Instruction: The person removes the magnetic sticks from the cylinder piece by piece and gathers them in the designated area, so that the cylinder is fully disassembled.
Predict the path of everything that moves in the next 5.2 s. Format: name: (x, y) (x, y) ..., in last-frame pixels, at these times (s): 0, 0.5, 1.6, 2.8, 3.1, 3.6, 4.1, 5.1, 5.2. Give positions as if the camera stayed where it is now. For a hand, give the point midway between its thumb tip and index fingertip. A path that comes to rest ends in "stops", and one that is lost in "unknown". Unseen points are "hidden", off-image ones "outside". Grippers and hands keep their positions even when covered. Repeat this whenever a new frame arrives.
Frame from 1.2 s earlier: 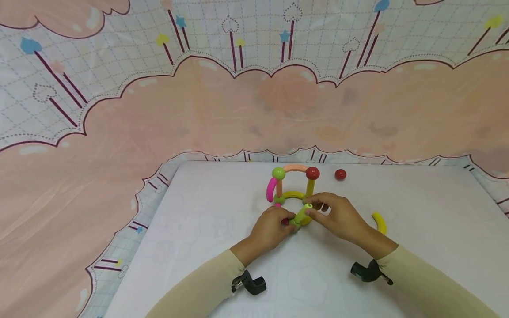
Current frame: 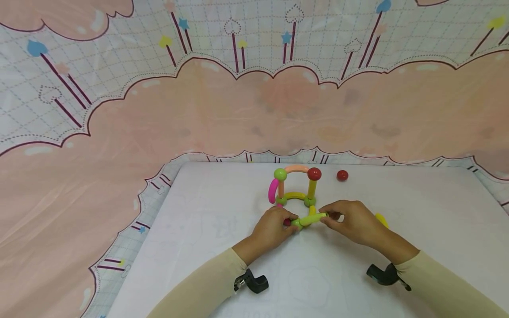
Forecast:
lime green straight magnetic stick: (313, 218) (315, 219) (337, 213) (363, 216) (371, 217) (384, 219) (396, 220) (420, 225) (422, 225)
right hand: (316, 219) (318, 219) (344, 213) (371, 219) (379, 219) (393, 220) (405, 222) (430, 223) (434, 223)

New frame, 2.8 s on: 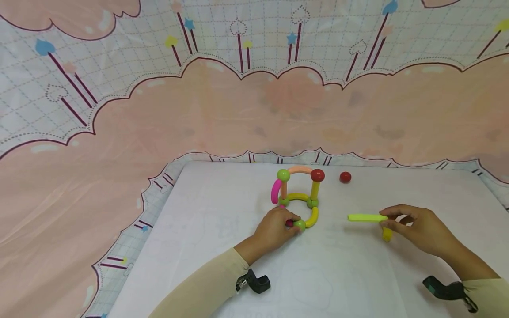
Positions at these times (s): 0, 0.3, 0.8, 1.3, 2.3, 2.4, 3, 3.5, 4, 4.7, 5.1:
lime green straight magnetic stick: (367, 217) (375, 218) (389, 220) (400, 222) (425, 228) (427, 228) (431, 234) stops
left hand: (296, 225) (296, 225) (295, 225) (295, 225) (295, 225) (295, 225) (295, 225) (295, 225) (295, 225) (286, 229) (273, 223)
right hand: (375, 221) (383, 221) (397, 222) (409, 224) (434, 225) (438, 226) (445, 231) (442, 235) (436, 231) (379, 219) (354, 216)

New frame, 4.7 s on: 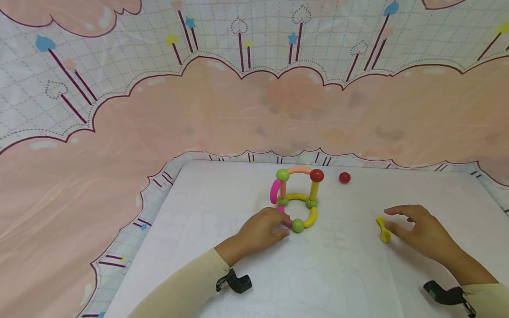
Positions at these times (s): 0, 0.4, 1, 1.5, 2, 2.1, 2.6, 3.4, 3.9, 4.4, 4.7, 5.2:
pink curved magnetic stick: (274, 191) (274, 191) (274, 191) (274, 191) (280, 202) (281, 204) (286, 209) (302, 216) (303, 217) stops
peach curved magnetic stick: (300, 170) (300, 170) (300, 170) (299, 169) (295, 173) (294, 173) (292, 176) (290, 181) stops
left hand: (285, 229) (272, 222) (273, 210) (276, 211) (275, 217) (275, 219) (277, 224) (280, 224) (288, 202) (290, 201) stops
right hand: (378, 220) (353, 216) (321, 220) (308, 222) (307, 219) (308, 219) (310, 219) (315, 207) (298, 224) stops

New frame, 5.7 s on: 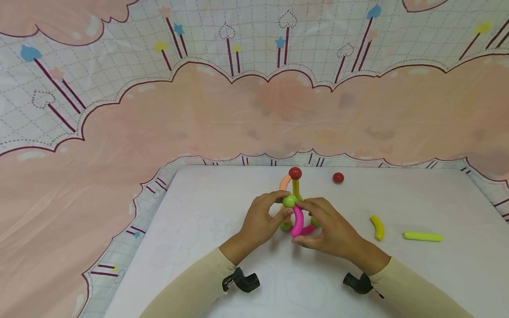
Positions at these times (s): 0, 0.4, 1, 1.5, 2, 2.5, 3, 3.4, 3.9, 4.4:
pink curved magnetic stick: (299, 221) (298, 221) (309, 219) (329, 219) (347, 219) (363, 220) (376, 223) (388, 226) stops
right hand: (290, 224) (288, 223) (298, 220) (319, 220) (336, 221) (352, 221) (365, 224) (375, 228) stops

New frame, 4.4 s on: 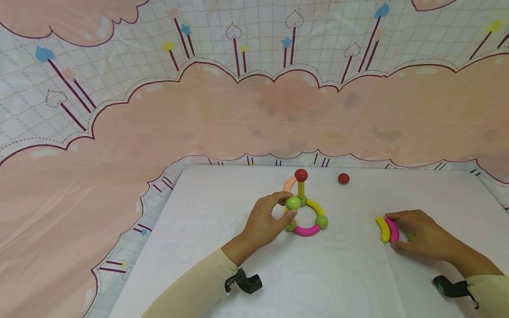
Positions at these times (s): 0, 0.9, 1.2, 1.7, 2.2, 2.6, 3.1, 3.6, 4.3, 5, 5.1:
left hand: (289, 205) (288, 203) (281, 195) (280, 187) (281, 185) (280, 184) (278, 182) (283, 179) (285, 185) stops
right hand: (381, 232) (347, 220) (330, 215) (303, 204) (288, 205) (287, 205) (293, 196) (297, 175) (292, 176) stops

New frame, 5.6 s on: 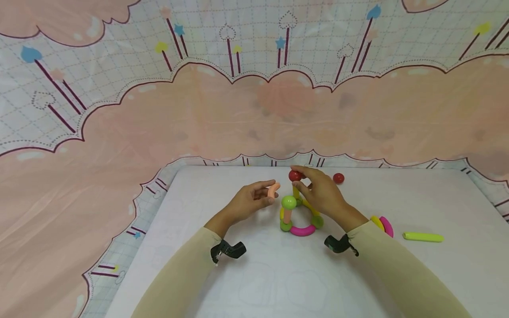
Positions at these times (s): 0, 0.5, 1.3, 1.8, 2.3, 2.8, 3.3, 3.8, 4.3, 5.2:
peach curved magnetic stick: (272, 189) (264, 194) (244, 203) (232, 209) (226, 214) (224, 219) (219, 221) (217, 221) (214, 222) hidden
left hand: (270, 190) (261, 196) (241, 206) (229, 211) (225, 214) (223, 219) (217, 221) (214, 222) (213, 223) (242, 214)
right hand: (287, 177) (294, 176) (311, 198) (309, 210) (308, 217) (308, 217) (309, 217) (309, 218) (308, 219) (302, 205)

